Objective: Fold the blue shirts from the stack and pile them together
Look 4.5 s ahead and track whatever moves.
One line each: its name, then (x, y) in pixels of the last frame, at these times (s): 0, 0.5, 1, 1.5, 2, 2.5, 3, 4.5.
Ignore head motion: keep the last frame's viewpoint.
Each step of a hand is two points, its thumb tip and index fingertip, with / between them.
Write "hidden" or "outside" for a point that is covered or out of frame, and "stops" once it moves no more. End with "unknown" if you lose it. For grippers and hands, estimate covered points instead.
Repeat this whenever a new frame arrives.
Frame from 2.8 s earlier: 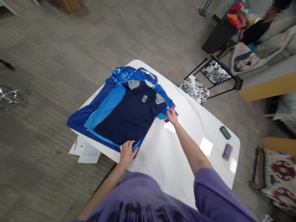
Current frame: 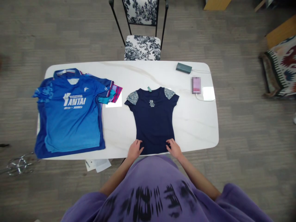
navy T-shirt with grey shoulders: (154, 120) (150, 121) (149, 120) (155, 122) (161, 121) (159, 118) (156, 118) (160, 118)
left hand: (143, 147)/(145, 144) (128, 112)/(127, 109) (125, 105)/(122, 104) (133, 99)/(131, 96) (161, 102)/(158, 100) (146, 121)/(148, 113) (145, 118)/(146, 110) (148, 119)/(148, 110)
right hand: (168, 146)/(166, 143) (144, 149)/(143, 148) (132, 157)/(132, 155) (141, 161)/(142, 159) (157, 159)/(158, 156) (154, 129)/(154, 127) (159, 99)/(160, 98) (150, 148)/(148, 144)

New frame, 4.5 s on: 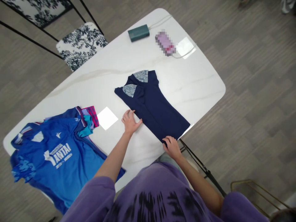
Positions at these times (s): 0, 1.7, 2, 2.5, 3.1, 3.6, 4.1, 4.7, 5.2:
navy T-shirt with grey shoulders: (153, 108) (156, 116) (156, 119) (156, 123) (167, 139) (161, 158) (162, 154) (167, 144) (202, 185)
left hand: (141, 118)/(134, 109) (127, 95)/(123, 93) (145, 101)/(138, 87) (149, 124)/(139, 120) (177, 148)/(172, 152) (180, 150)/(173, 149) (174, 156)/(174, 155) (173, 153)/(170, 155) (192, 176)/(186, 176)
right hand: (164, 145)/(160, 142) (176, 142)/(175, 142) (177, 136)/(178, 132) (180, 135)/(181, 134) (182, 143)/(186, 142) (184, 149)/(181, 143) (185, 147)/(184, 142) (185, 144)/(186, 143) (208, 164)/(206, 165)

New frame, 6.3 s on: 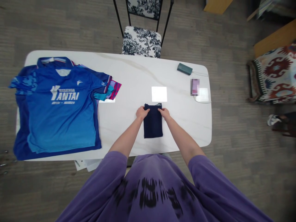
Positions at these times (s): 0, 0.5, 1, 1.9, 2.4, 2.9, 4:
navy T-shirt with grey shoulders: (153, 121) (165, 127) (217, 142) (206, 125) (197, 118) stops
bright blue Yantai marathon T-shirt: (63, 107) (63, 107) (63, 107) (63, 107) (63, 107) (60, 110) (123, 115)
left hand: (149, 109)/(145, 109) (167, 128)/(160, 125) (221, 131)/(214, 128) (136, 173)/(134, 176) (83, 147)/(81, 145) (72, 146)/(76, 146) (139, 155)/(139, 155)
right hand: (158, 109)/(161, 110) (177, 124)/(178, 124) (236, 131)/(231, 130) (204, 123)/(204, 116) (122, 113)/(124, 113) (84, 82)/(90, 84) (154, 83)/(157, 84)

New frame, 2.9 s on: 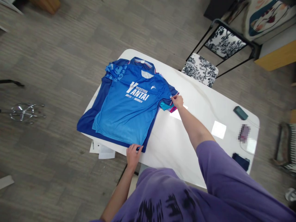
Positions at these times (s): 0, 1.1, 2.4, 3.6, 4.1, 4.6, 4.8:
bright blue Yantai marathon T-shirt: (129, 104) (175, 131) (194, 141) (192, 143) (194, 135) stops
left hand: (142, 147)/(143, 148) (193, 184)/(192, 184) (195, 165)/(192, 152) (204, 122)/(202, 111) (208, 115)/(204, 104) (198, 121)/(197, 113) (191, 119)/(190, 113)
right hand: (170, 96)/(172, 98) (224, 120)/(225, 122) (221, 178)/(220, 168) (228, 135)/(234, 132) (228, 125)/(236, 123) (209, 154)/(211, 147) (200, 166)/(200, 158)

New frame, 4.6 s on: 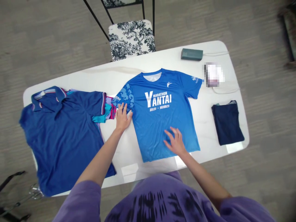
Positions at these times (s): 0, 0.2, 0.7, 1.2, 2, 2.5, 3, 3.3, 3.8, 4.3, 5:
bright blue Yantai marathon T-shirt: (163, 115) (163, 116) (157, 119) (155, 123) (170, 125) (169, 121) (166, 119) (160, 116) (158, 113) (162, 114) (170, 120)
left hand: (132, 112)/(127, 103) (123, 116)/(120, 109) (114, 106)/(111, 105) (110, 110)/(110, 107) (153, 85)/(149, 87) (154, 119)/(150, 108) (147, 121)/(144, 110) (144, 120)/(142, 108) (143, 120)/(140, 108) (146, 123)/(142, 109) (185, 99)/(182, 94)
right hand: (166, 139)/(165, 129) (165, 157)/(161, 149) (140, 165)/(140, 164) (142, 174)/(139, 173) (170, 172)/(165, 168) (166, 169)/(167, 160) (141, 106)/(141, 105) (122, 83)/(130, 83) (127, 78)/(130, 76) (156, 149)/(155, 146) (200, 154)/(202, 151)

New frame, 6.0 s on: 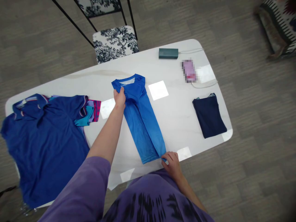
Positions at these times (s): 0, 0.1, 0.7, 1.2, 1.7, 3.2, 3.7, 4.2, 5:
bright blue Yantai marathon T-shirt: (140, 119) (138, 119) (140, 117) (142, 114) (143, 121) (134, 140) (138, 130) (129, 158) (267, 157)
left hand: (126, 86)/(123, 87) (122, 93)/(117, 92) (144, 77)/(141, 77) (143, 76)/(140, 72) (135, 120)/(125, 113) (113, 122)/(115, 127) (127, 114)/(121, 114) (111, 156)/(113, 145) (248, 132)/(229, 129)
right hand: (164, 160)/(160, 159) (161, 161)/(157, 159) (162, 152)/(160, 147) (164, 151)/(161, 148) (169, 153)/(170, 151) (142, 120)/(147, 115) (144, 112)/(147, 111) unknown

